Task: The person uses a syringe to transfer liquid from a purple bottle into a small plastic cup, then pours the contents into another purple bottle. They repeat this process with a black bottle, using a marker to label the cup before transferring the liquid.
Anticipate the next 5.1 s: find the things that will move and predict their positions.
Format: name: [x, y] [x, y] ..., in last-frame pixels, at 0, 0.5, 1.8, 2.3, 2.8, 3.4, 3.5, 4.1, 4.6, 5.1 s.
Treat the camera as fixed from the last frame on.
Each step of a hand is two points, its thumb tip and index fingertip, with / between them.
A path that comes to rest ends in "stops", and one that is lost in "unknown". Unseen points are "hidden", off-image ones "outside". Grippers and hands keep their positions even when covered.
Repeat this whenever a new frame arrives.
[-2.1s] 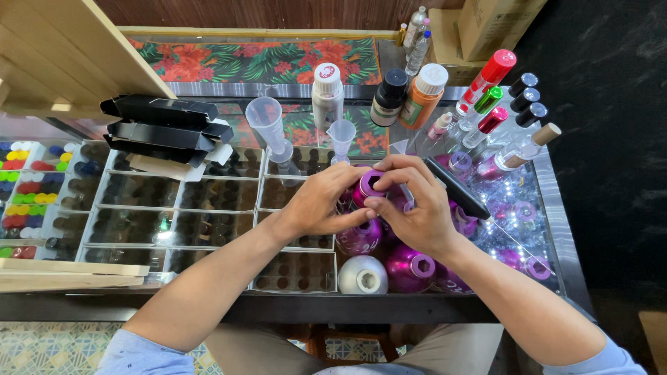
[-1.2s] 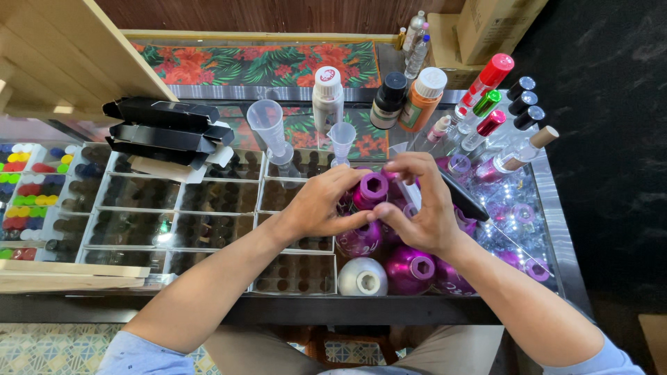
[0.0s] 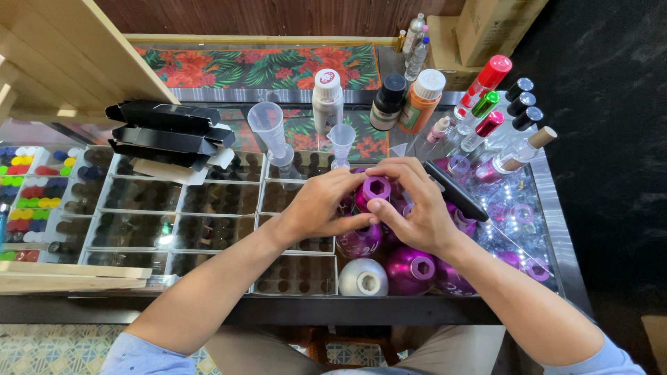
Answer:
purple metal bottle with cap: [373, 194] [372, 194] [360, 102] stops
small clear measuring cup: [342, 146] [342, 146] [352, 152] [380, 153] [397, 138] [411, 128] [411, 128] [408, 132] [403, 134] [401, 136]
large clear measuring cup: [271, 132] [271, 132] [271, 132] [266, 126] [309, 135] [354, 159] stops
left hand: [377, 218]/[373, 178] [340, 169]/[329, 151] [347, 178]/[340, 174] [310, 144]/[259, 137] [329, 147]/[291, 120] [360, 174]/[348, 135] [360, 174]/[351, 143] [361, 173]/[355, 145] stops
right hand: [368, 200]/[369, 168] [373, 202]/[375, 172] [356, 167]/[355, 114] [363, 164]/[380, 130] [382, 150]/[400, 119] [411, 141]/[415, 112] [411, 142]/[413, 113] [409, 142]/[407, 117] [407, 143]/[404, 119] [407, 145]/[402, 121]

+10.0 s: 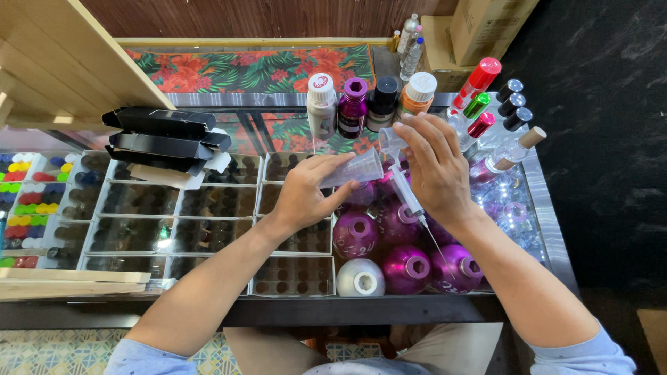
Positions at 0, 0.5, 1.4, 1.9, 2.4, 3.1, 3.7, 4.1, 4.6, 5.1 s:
small clear measuring cup: [393, 140] [386, 149] [379, 151] [379, 151] [380, 150] [384, 140] [381, 139] [371, 125] stops
large clear measuring cup: [354, 169] [354, 169] [353, 169] [354, 169] [354, 168] [341, 152] stops
black handheld electric mixer: hidden hidden hidden hidden hidden [459, 201] [459, 201] [459, 201] [426, 173] [430, 168]
left hand: [358, 182]/[355, 156] [358, 182]/[355, 155] [357, 182]/[356, 155] [357, 183]/[356, 155] [356, 183]/[355, 156] [347, 168]/[330, 138] [349, 182]/[339, 155] [349, 184]/[341, 150] [343, 188]/[339, 150] [350, 177]/[341, 139]
right hand: [406, 144]/[396, 123] [400, 146]/[385, 129] [400, 156]/[376, 138] [401, 154]/[375, 139] [405, 152]/[376, 140] [377, 149]/[391, 113] [371, 177]/[375, 167] [377, 170]/[371, 154] [417, 181]/[430, 167] [444, 122]/[424, 135]

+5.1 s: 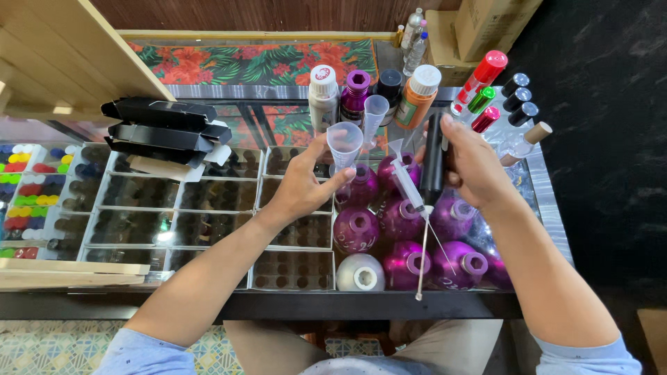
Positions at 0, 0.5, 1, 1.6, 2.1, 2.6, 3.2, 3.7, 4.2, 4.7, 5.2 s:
large clear measuring cup: [344, 147] [321, 150] [331, 152] [352, 162] stops
black handheld electric mixer: [432, 161] [444, 128] [462, 130] [437, 136] stops
left hand: [350, 171]/[341, 133] [325, 153]/[329, 134] [327, 162]/[333, 136] [348, 180]/[353, 148] stops
right hand: [447, 116]/[426, 129] [490, 118]/[461, 113] [508, 127]/[488, 113] [469, 127]/[461, 112] [465, 125]/[461, 110] [466, 123]/[458, 111] stops

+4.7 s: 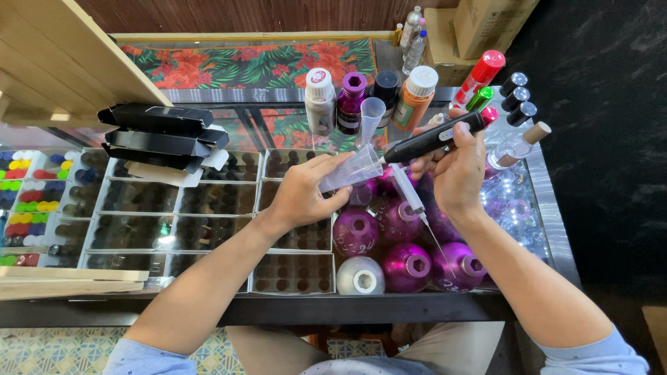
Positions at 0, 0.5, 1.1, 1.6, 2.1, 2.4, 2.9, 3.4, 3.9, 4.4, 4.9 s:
large clear measuring cup: [353, 169] [353, 169] [354, 170] [325, 143] [320, 145] [321, 145] [324, 146] [324, 145] [315, 134] stops
black handheld electric mixer: [434, 138] [431, 138] [441, 137] [456, 129] [447, 129] [446, 128] [455, 148] [432, 177] [422, 160] [418, 154] [456, 177]
left hand: [350, 186]/[354, 153] [350, 185]/[354, 153] [350, 186]/[354, 154] [334, 159]/[317, 127] [338, 160]/[318, 134] [340, 160]/[319, 135] [338, 176]/[319, 143] [330, 177]/[312, 168] [319, 165]/[305, 164] stops
right hand: [465, 124]/[455, 114] [463, 125]/[454, 115] [473, 124]/[460, 120] [493, 124]/[472, 115] [486, 124]/[460, 119] [484, 123]/[459, 120] [486, 115]/[446, 108] [414, 151]/[412, 136] [414, 161]/[416, 134] stops

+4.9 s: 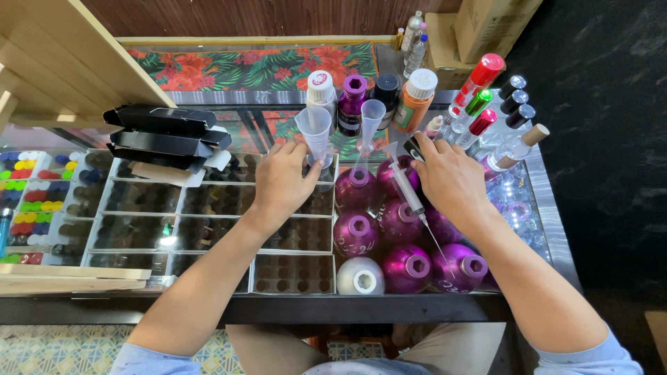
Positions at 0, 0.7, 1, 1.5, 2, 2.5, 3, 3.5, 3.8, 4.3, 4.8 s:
small clear measuring cup: [371, 123] [370, 123] [336, 135] [332, 131] [334, 124] stops
large clear measuring cup: [316, 134] [300, 124] stops
black bottle with cap: [386, 95] [386, 95] [386, 95] [380, 106] [371, 150] [367, 176] stops
left hand: [320, 165]/[307, 160] [330, 174]/[321, 173] [337, 184]/[337, 171] [341, 177]/[339, 160] [346, 178]/[339, 156] [371, 201]/[363, 156] stops
right hand: [414, 163]/[420, 137] [366, 166]/[369, 147] [349, 174]/[342, 161] [388, 127]/[393, 90] [369, 152]/[377, 125] [356, 176]/[369, 147] [358, 176]/[364, 149] [371, 174]/[370, 138] [357, 180]/[371, 133] [364, 176]/[376, 134] [364, 175]/[376, 133]

